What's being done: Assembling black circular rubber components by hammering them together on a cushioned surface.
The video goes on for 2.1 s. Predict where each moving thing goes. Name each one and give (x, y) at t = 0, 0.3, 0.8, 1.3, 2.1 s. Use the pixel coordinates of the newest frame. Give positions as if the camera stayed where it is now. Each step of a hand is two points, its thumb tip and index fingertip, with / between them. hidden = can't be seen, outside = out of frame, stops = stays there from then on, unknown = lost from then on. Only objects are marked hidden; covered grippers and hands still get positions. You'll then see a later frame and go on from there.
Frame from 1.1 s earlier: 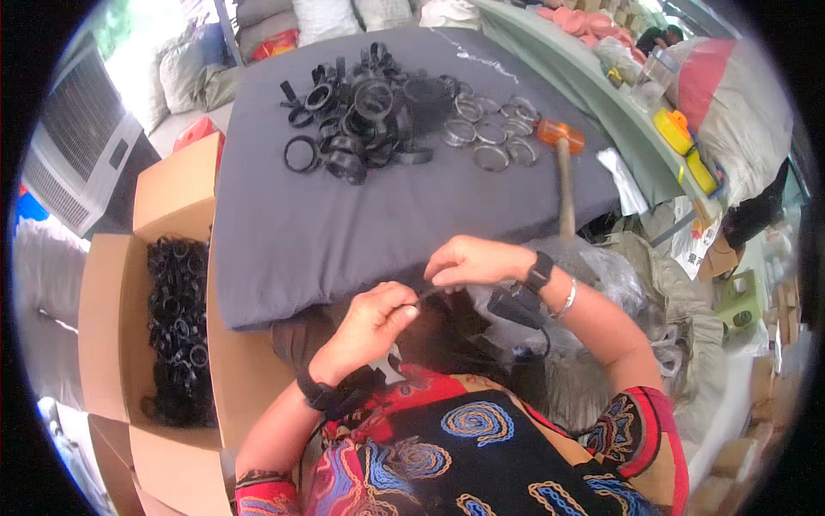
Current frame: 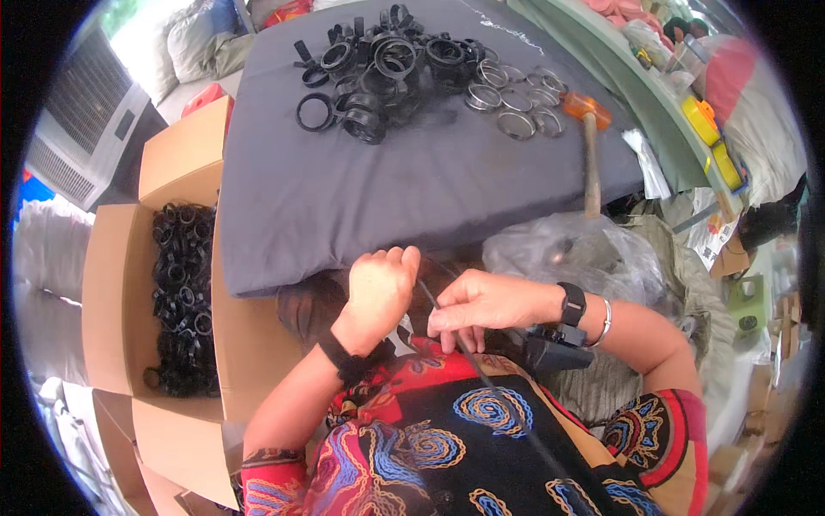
thin black cable: (454, 335) (477, 315) (542, 257) (513, 335) (505, 335)
left hand: (404, 270)/(406, 267) (405, 265)/(407, 258) (461, 341)/(462, 339) (468, 372)/(467, 370) (466, 374)/(467, 366)
right hand: (434, 318)/(444, 338) (451, 309)/(446, 317) (506, 238)/(495, 243) (486, 328)/(480, 327) (478, 323)/(466, 305)

